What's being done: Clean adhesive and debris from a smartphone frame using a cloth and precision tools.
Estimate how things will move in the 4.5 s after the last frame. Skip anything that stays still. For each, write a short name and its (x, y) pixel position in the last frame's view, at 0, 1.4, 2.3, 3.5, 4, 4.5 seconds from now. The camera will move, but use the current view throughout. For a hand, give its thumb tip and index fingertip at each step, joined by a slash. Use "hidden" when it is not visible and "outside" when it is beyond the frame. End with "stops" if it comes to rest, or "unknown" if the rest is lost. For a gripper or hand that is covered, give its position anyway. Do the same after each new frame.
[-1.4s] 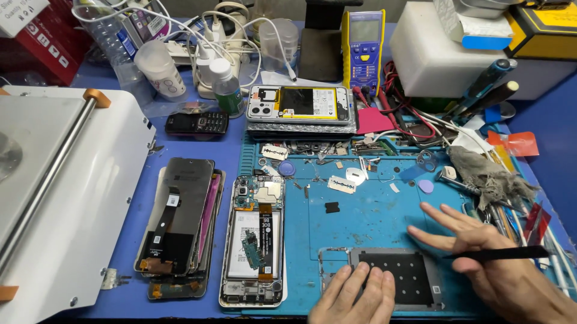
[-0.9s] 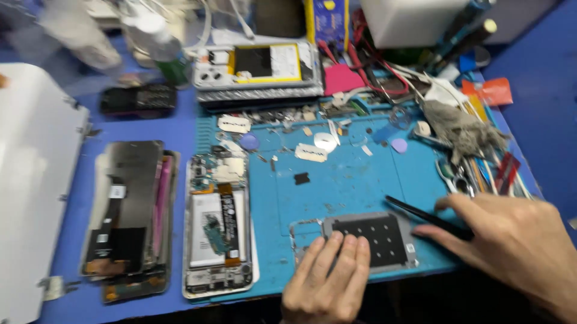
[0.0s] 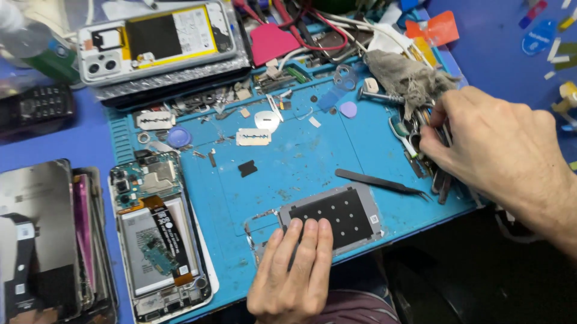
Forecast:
silver-handled scraper blade: hidden hidden (336, 196) (339, 231) (337, 232) (333, 234)
left hand: (314, 234)/(325, 223) (310, 250)/(317, 238) (291, 251)/(291, 253) (274, 264)/(280, 273) stops
right hand: (434, 134)/(458, 128) (479, 86)/(473, 90) (316, 208)/(327, 192) (332, 233)/(332, 227) (329, 235)/(329, 228) (324, 236)/(324, 230)

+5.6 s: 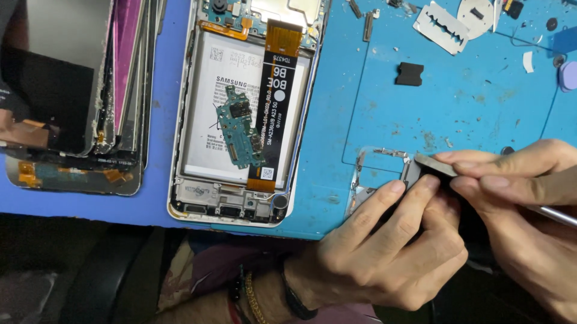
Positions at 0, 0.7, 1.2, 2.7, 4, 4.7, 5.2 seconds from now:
left hand: (447, 201)/(443, 206) (446, 203)/(443, 207) (447, 209)/(444, 210) (448, 208)/(445, 209) (452, 213)/(448, 209) (446, 193)/(442, 212) (449, 209)/(445, 211)
right hand: (471, 186)/(495, 183) (469, 188)/(496, 186) (465, 188)/(496, 186) (458, 186)/(496, 190) (458, 183)/(499, 191) (478, 185)/(502, 188) (463, 188)/(493, 185)

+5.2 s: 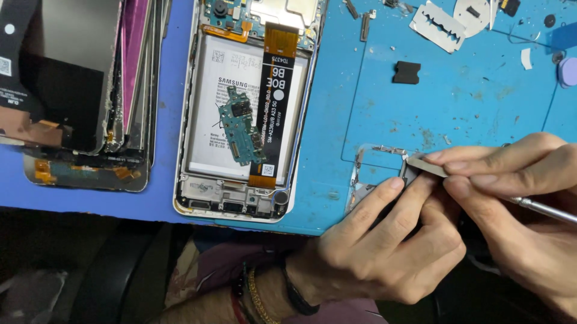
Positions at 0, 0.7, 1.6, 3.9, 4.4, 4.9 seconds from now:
silver-handled scraper blade: (501, 193) (502, 196) hidden outside (568, 167) (513, 160)
left hand: (445, 203)/(442, 206) (450, 212)/(445, 209) (452, 197)/(443, 217) (444, 196)/(437, 212) (447, 197)/(436, 219) (446, 195)/(441, 206)
right hand: (461, 184)/(491, 180) (453, 188)/(484, 194) outside/(565, 149) outside (570, 151)/(536, 169) (482, 158)/(520, 157)

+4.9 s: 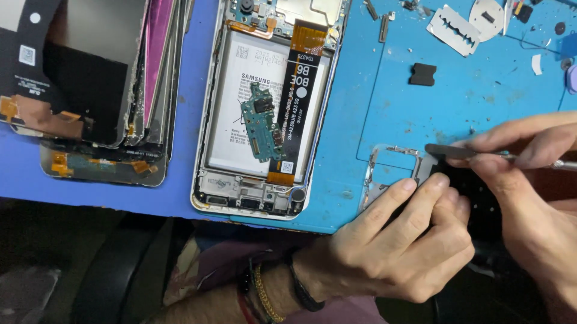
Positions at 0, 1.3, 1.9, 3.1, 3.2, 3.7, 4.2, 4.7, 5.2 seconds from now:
silver-handled scraper blade: (518, 160) (505, 184) (510, 185) (506, 184) (501, 182) (499, 182) (505, 185) (507, 186) (503, 182)
left hand: (457, 193)/(452, 203) (463, 203)/(456, 199) (466, 206)/(456, 201) (466, 208)/(456, 203) (462, 205)/(455, 202) (465, 208)/(455, 203) (463, 206)/(456, 204) stops
right hand: (488, 158)/(526, 158) (468, 174)/(495, 180) (475, 176)/(504, 178) (464, 169)/(487, 188) (458, 180)/(495, 173) (456, 170)/(461, 181) (463, 169)/(477, 198) (465, 173)/(507, 175) (456, 170)/(496, 173)

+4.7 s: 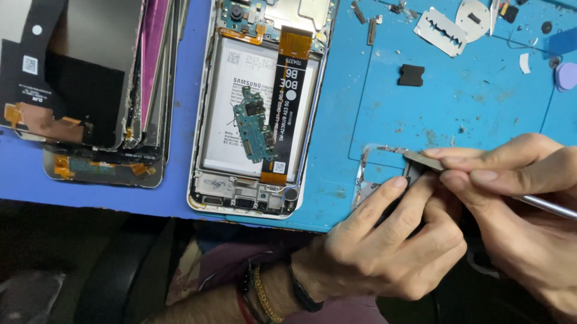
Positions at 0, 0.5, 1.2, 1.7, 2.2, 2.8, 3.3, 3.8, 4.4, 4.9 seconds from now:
right hand: (457, 176)/(497, 178) (447, 173)/(486, 175) (443, 172)/(478, 175) (443, 178)/(483, 177) (453, 167)/(486, 178) (439, 175)/(476, 174) (439, 174)/(481, 178) (438, 174)/(483, 177) (438, 177)/(479, 177) (439, 179)/(482, 177)

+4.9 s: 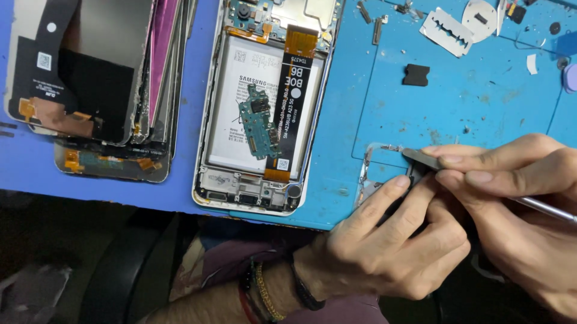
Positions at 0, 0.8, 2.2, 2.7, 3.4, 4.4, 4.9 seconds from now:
right hand: (447, 181)/(491, 180) (458, 173)/(493, 181) (442, 181)/(486, 179) (440, 179)/(487, 179) (445, 180)/(490, 181) (444, 181)/(486, 180) (450, 178)/(498, 182)

